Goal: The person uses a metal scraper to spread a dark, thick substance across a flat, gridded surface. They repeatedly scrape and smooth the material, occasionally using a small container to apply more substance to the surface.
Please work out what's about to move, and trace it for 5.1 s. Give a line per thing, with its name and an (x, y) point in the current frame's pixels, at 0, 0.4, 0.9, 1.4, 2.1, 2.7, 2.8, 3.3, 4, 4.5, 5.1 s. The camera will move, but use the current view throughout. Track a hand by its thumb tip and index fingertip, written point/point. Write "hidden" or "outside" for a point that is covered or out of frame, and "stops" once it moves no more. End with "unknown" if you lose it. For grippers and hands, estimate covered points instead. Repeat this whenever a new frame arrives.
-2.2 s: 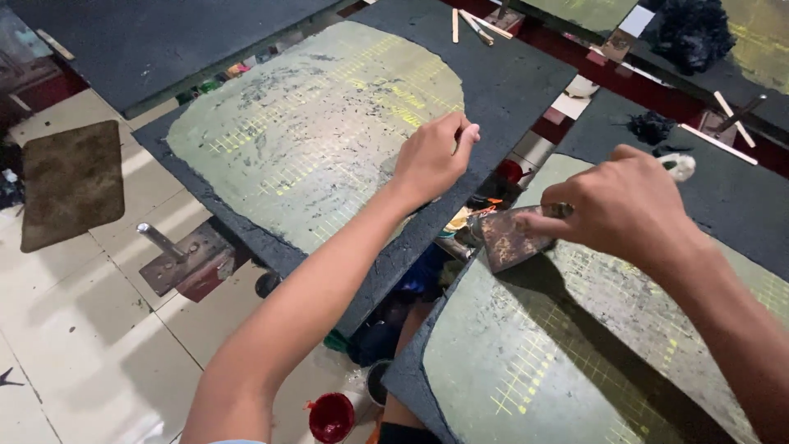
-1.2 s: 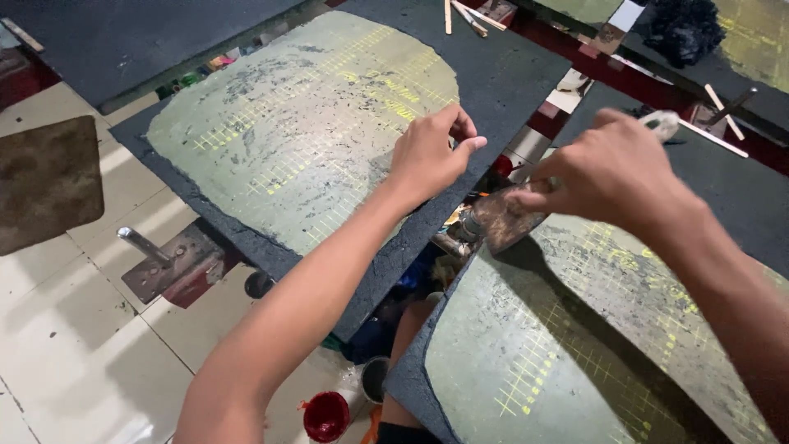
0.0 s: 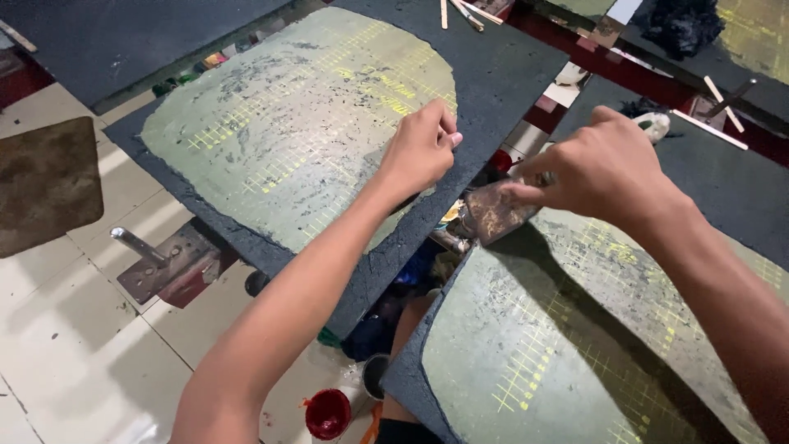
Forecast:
metal scraper with white handle: (557, 181) (557, 189) (555, 191) (550, 185) (545, 178) (544, 185) (548, 179) (545, 190) (630, 235) (624, 243) (633, 252)
left hand: (456, 139)/(449, 137) (465, 146)/(461, 128) (463, 132)/(458, 122) (451, 117)/(456, 101) (467, 148)/(467, 128) (478, 137)/(473, 142) (477, 142)/(467, 147) (458, 142)/(468, 135) (452, 136)/(460, 134) (480, 159)/(476, 149) (478, 156)/(453, 160)
right hand: (511, 200)/(520, 176) (505, 202)/(526, 186) (508, 204)/(527, 187) (509, 195)/(530, 185) (502, 200)/(522, 174) (497, 207)/(517, 188) (502, 205)/(521, 183) (504, 212)/(516, 188) (587, 225)/(608, 216) (593, 240)/(622, 227) (466, 252)/(462, 251)

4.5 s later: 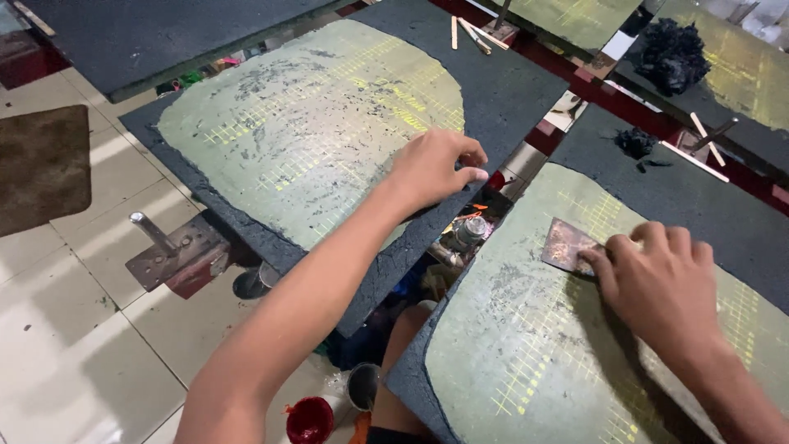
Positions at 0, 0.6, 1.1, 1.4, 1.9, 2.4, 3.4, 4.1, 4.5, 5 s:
metal scraper with white handle: (616, 263) (625, 272) (625, 272) (625, 272) (625, 272) (625, 272) (625, 272) (625, 272) (625, 272) (631, 276)
left hand: (487, 175)/(483, 166) (485, 172)/(461, 175) (488, 149)/(462, 168) (481, 160)/(463, 172) (480, 171)/(477, 171) (462, 152)/(465, 142) (441, 150)/(477, 147) (445, 150)/(465, 148) (446, 157)/(462, 157) (476, 182)/(486, 185)
right hand: (588, 258)/(615, 248) (470, 262)/(466, 261) (473, 253)/(481, 253) (481, 240)/(484, 250) (570, 231)/(576, 249) (506, 194)/(512, 190) (485, 142)/(480, 132) (640, 133)/(646, 142) (615, 149)/(665, 129) (633, 307)/(639, 254)

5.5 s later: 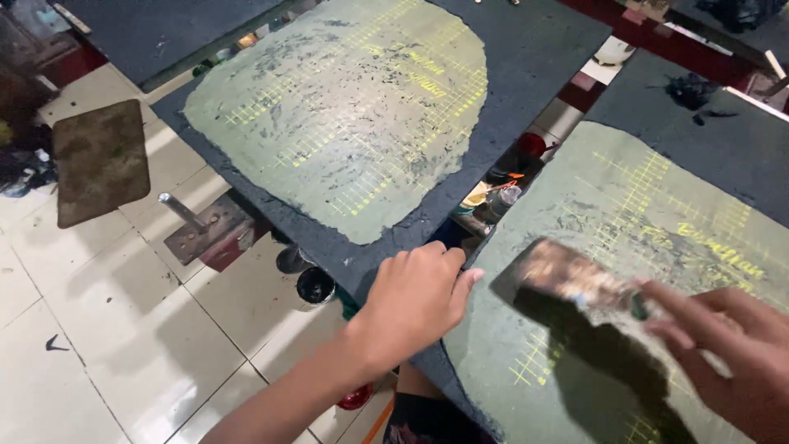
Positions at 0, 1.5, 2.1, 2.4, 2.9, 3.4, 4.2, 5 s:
metal scraper with white handle: (635, 302) (587, 315) (583, 279) (590, 268) (599, 264) (613, 285) (630, 285) (607, 268)
left hand: (478, 274)/(450, 282) (463, 256)/(432, 273) (461, 256)/(431, 269) (463, 256)/(433, 276) (491, 253)/(446, 284) (465, 270)/(446, 274) (465, 261)/(457, 266) (461, 262)/(455, 269)
right hand: (653, 337)/(644, 281) (601, 377)/(576, 306) (581, 320)/(572, 263) (582, 296)/(575, 255) (576, 287)/(591, 259) (615, 315)/(608, 282) (618, 312)/(592, 275) (595, 290)/(569, 258)

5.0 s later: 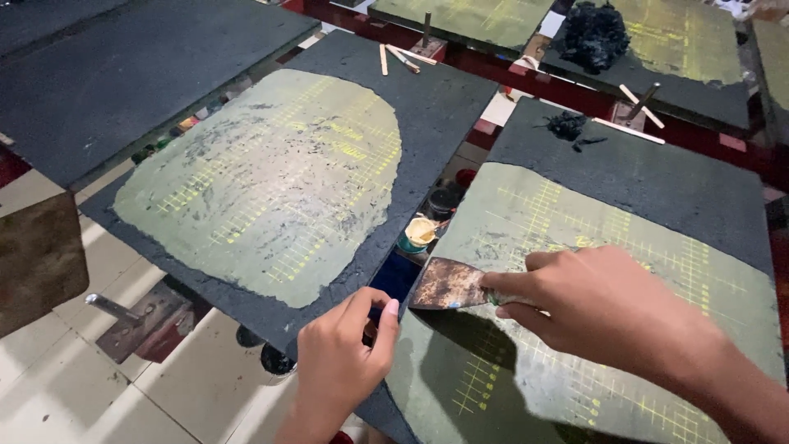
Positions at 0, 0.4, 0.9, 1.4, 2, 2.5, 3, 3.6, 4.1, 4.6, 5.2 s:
metal scraper with white handle: (496, 291) (505, 297) (509, 305) (518, 314) (520, 312) (520, 312) (520, 313) (522, 310) (511, 304) (527, 301) (518, 290)
left hand: (390, 306)/(387, 314) (393, 306)/(388, 313) (394, 305)/(388, 314) (393, 306)/(386, 314) (393, 308)/(387, 315) (393, 308)/(387, 315) (393, 307)/(387, 314) (399, 313)/(403, 305) (402, 314)/(404, 298) (396, 309)/(394, 319) (386, 304)/(385, 285)
right hand: (505, 310)/(483, 284) (498, 302)/(455, 283) (476, 301)/(423, 270) (463, 324)/(431, 278) (439, 346)/(435, 283) (441, 331)/(434, 282) (441, 329)/(432, 281) (441, 326)/(431, 283) (434, 319)/(425, 282) (449, 326)/(437, 288) (443, 310)/(440, 282)

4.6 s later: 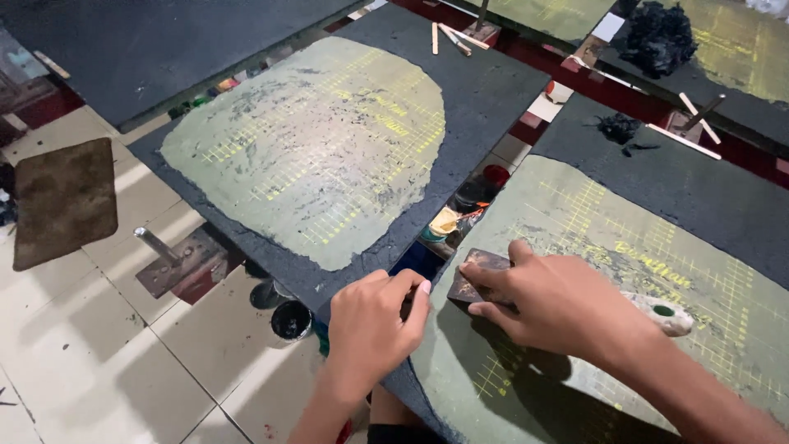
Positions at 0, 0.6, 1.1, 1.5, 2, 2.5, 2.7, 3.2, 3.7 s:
metal scraper with white handle: (557, 296) (549, 283) (534, 304) (558, 279) (550, 264) (574, 262) (564, 258) (557, 251) (559, 265)
left hand: (423, 286)/(419, 296) (414, 279)/(416, 260) (412, 284)/(413, 267) (414, 282)/(416, 268) (410, 283)/(414, 263) (412, 286)/(418, 279) (423, 287)/(428, 283) (442, 291)/(428, 287) (431, 285)/(423, 298)
right hand: (473, 310)/(464, 272) (469, 294)/(468, 267) (459, 302)/(447, 260) (477, 293)/(464, 258) (459, 279)/(451, 253) (488, 277)/(472, 242) (475, 275)/(467, 262) (475, 265)/(459, 242) (473, 271)/(484, 263)

